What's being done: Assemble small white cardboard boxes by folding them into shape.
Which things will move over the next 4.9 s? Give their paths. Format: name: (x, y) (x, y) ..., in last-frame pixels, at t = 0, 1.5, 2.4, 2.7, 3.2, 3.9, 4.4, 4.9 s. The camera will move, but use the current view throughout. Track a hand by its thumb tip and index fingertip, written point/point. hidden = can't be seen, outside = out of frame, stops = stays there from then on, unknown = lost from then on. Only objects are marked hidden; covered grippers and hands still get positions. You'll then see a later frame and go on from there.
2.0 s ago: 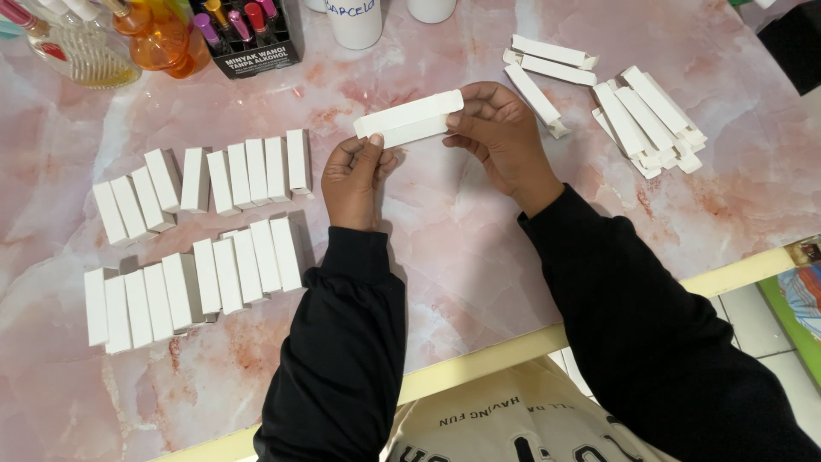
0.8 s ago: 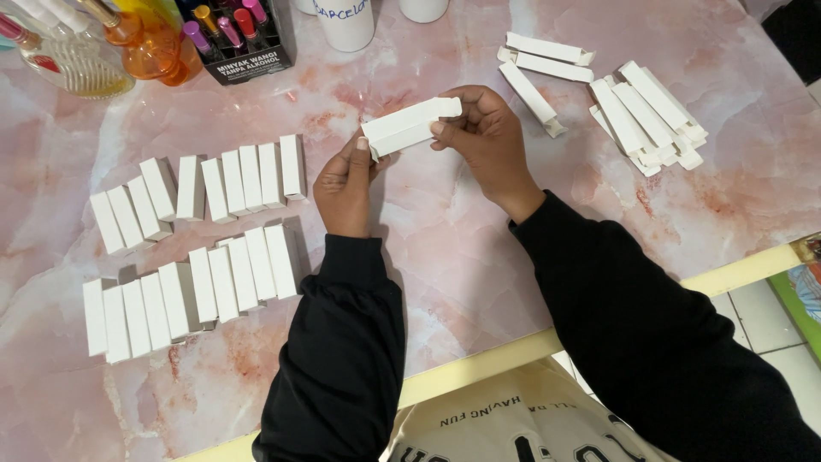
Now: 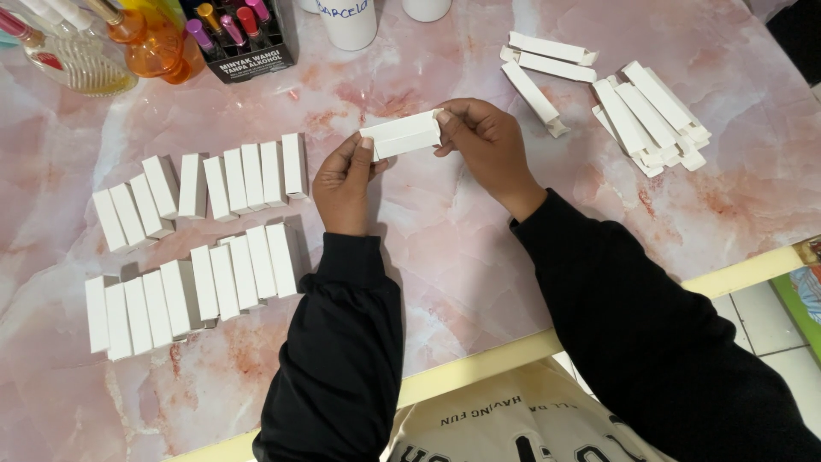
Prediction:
small white cardboard box: (402, 135) (400, 148) (421, 146) (417, 155) (424, 154) (416, 142) (409, 148) (427, 150)
left hand: (369, 139)/(364, 130) (377, 151)/(360, 121) (395, 163)/(378, 136) (395, 164)/(373, 132) (398, 165)/(390, 153) (381, 156)/(377, 137) (381, 154)/(368, 135) (410, 170)/(398, 154)
right hand: (443, 114)/(434, 112) (419, 146)/(418, 124) (429, 159)/(437, 148) (426, 186)/(422, 129) (440, 156)/(431, 148) (437, 142)/(439, 117) (430, 155)/(431, 131) (433, 135)/(450, 88)

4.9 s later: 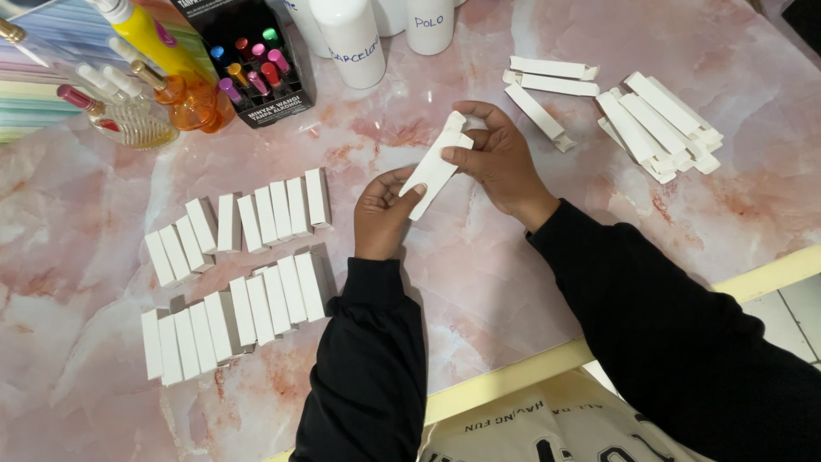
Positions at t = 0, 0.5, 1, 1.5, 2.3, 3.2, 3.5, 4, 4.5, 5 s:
small white cardboard box: (436, 167) (438, 160) (408, 177) (408, 176) (423, 174) (417, 177) (414, 181) (414, 182) (411, 183) (413, 143)
left hand: (421, 187)/(409, 173) (431, 191)/(417, 167) (393, 178)/(394, 164) (416, 181)/(384, 153) (433, 191)/(419, 162) (419, 183)/(416, 163) (422, 181)/(422, 165) (419, 181)/(423, 168) (418, 181)/(421, 168) (405, 172)/(342, 150)
right hand: (440, 153)/(453, 109) (439, 152)/(445, 126) (423, 212)/(423, 197) (420, 188)/(411, 157) (426, 177)/(427, 165) (455, 134)/(438, 131) (437, 160)/(438, 157) (436, 175)/(437, 163) (428, 187)/(429, 181) (438, 159)/(441, 147)

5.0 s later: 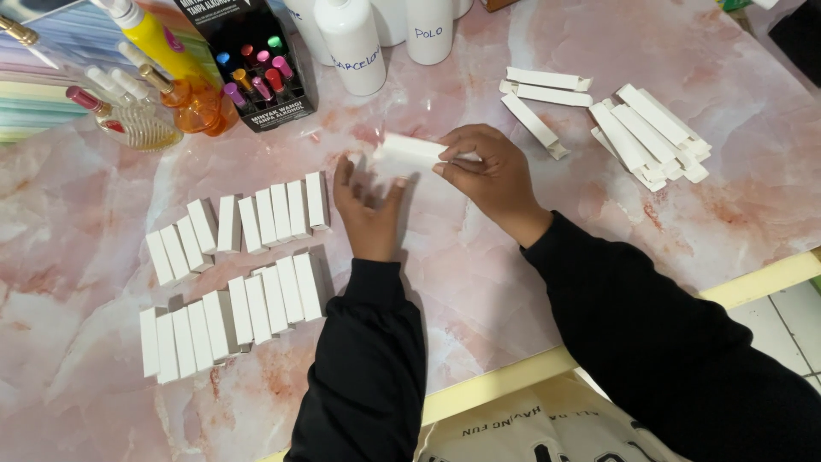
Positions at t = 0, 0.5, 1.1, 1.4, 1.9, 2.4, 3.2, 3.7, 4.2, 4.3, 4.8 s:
small white cardboard box: (414, 151) (408, 165) (411, 186) (417, 183) (412, 181) (402, 189) (401, 190) (395, 188) (401, 186) (401, 186) (413, 167)
left hand: (406, 179)/(345, 158) (413, 186)/(397, 160) (409, 192)/(388, 159) (417, 191)/(389, 154) (418, 188)/(405, 168) (418, 190)/(399, 173) (424, 193)/(404, 178) (408, 188)/(396, 178) (409, 182)/(403, 175) (408, 182)/(405, 177) (422, 178)/(372, 142)
right hand: (439, 167)/(442, 155) (425, 176)/(430, 148) (421, 205)/(414, 173) (420, 188)/(411, 171) (433, 177)/(435, 149) (429, 180)/(427, 164) (425, 189)/(424, 174) (415, 199)/(409, 185) (423, 184)/(420, 174) (418, 191)/(419, 181) (437, 154)/(436, 138)

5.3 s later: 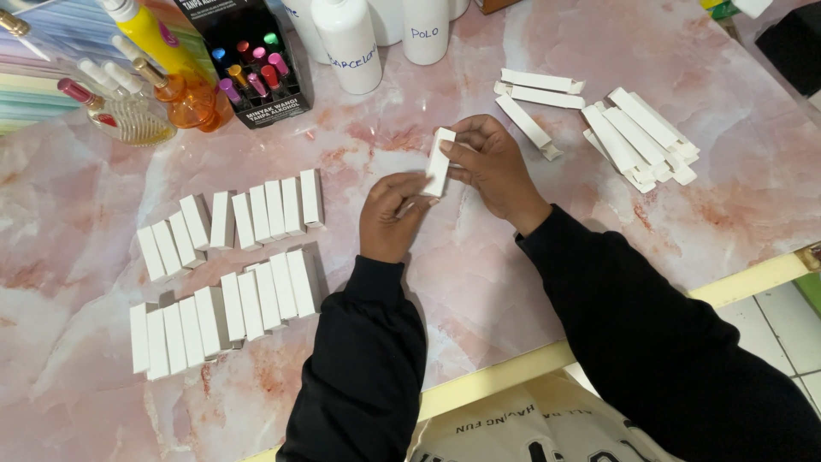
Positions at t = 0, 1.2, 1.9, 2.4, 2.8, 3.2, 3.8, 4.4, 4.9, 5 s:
small white cardboard box: (439, 162) (427, 175) (358, 171) (236, 236) (238, 242) (243, 203) stops
small white cardboard box: (645, 122) (645, 122) (645, 122) (645, 122) (645, 122) (645, 122) (645, 122) (645, 122) (644, 103) (642, 105)
left hand: (433, 196)/(426, 176) (438, 209)/(424, 168) (364, 217)/(359, 181) (239, 274)/(227, 249) (243, 279)/(229, 255) (315, 213)/(311, 180) (399, 194)/(397, 172) (483, 160)/(493, 130) (641, 121)/(629, 114) (632, 120)/(620, 111)
right hand: (444, 146)/(449, 131) (426, 163)/(421, 138) (361, 170)/(349, 148) (216, 244)/(204, 224) (224, 244)/(212, 226) (305, 195)/(284, 167) (410, 188)/(403, 169) (515, 130)/(516, 102) (633, 123)/(642, 96) (642, 113)/(640, 99)

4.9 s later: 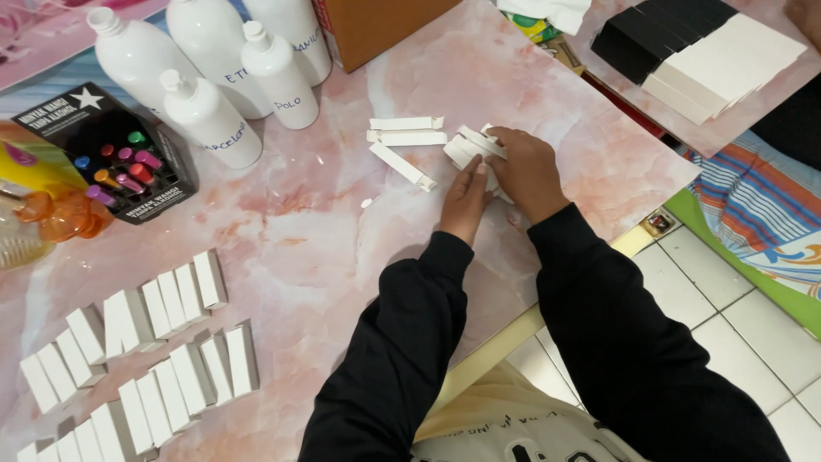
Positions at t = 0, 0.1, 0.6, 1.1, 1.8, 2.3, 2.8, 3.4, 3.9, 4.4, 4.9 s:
small white cardboard box: (485, 145) (481, 149) (327, 225) (277, 245) (288, 236) (286, 238) (295, 232) (304, 238) (292, 260) (291, 268) (291, 279)
left hand: (484, 164)/(480, 154) (477, 164)/(472, 153) (308, 237)/(291, 231) (239, 269)/(241, 265) (250, 256)/(251, 251) (250, 256)/(247, 247) (254, 260)/(244, 252) (300, 277)/(300, 265) (264, 268)/(246, 257) (282, 282)/(254, 262) (273, 280)/(261, 285)
right hand: (491, 158)/(489, 134) (493, 150)/(486, 139) (323, 235)/(321, 225) (282, 244)/(282, 217) (282, 216)/(289, 224) (287, 224)/(290, 226) (302, 217)/(306, 201) (293, 240)/(286, 233) (287, 261)/(284, 240) (298, 258)/(293, 250) (283, 270)/(292, 270)

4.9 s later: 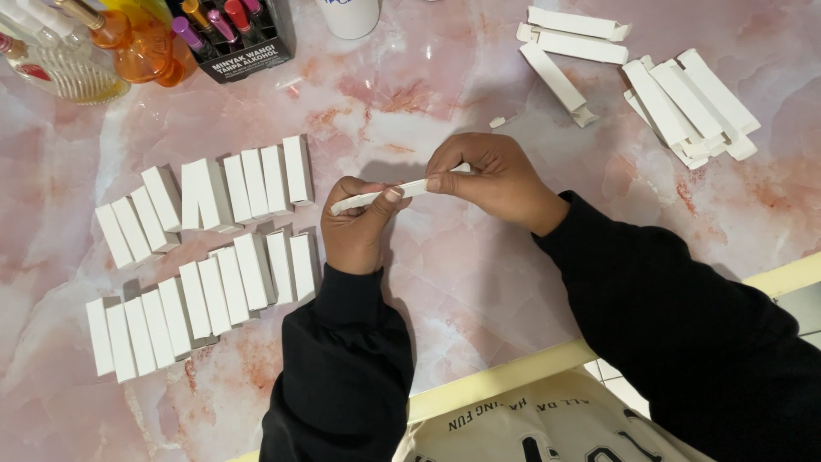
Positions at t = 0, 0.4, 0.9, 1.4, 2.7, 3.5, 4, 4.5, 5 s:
small white cardboard box: (399, 190) (391, 170) (408, 174) (400, 188) (396, 185) (399, 166) (412, 160) (409, 166) (388, 154)
left hand: (397, 190)/(379, 191) (382, 176)/(357, 158) (418, 197)/(380, 151) (404, 191)/(386, 188) (395, 187)/(384, 169) (387, 182)/(359, 150) (367, 179)/(370, 156) (379, 179)/(364, 154) (357, 176)/(335, 161)
right hand: (424, 182)/(432, 184) (429, 162)/(422, 147) (433, 153)/(434, 161) (417, 190)/(418, 183) (416, 185)/(418, 184) (416, 195)/(410, 146) (432, 174)/(424, 136) (432, 180)/(419, 148) (438, 151)/(465, 120)

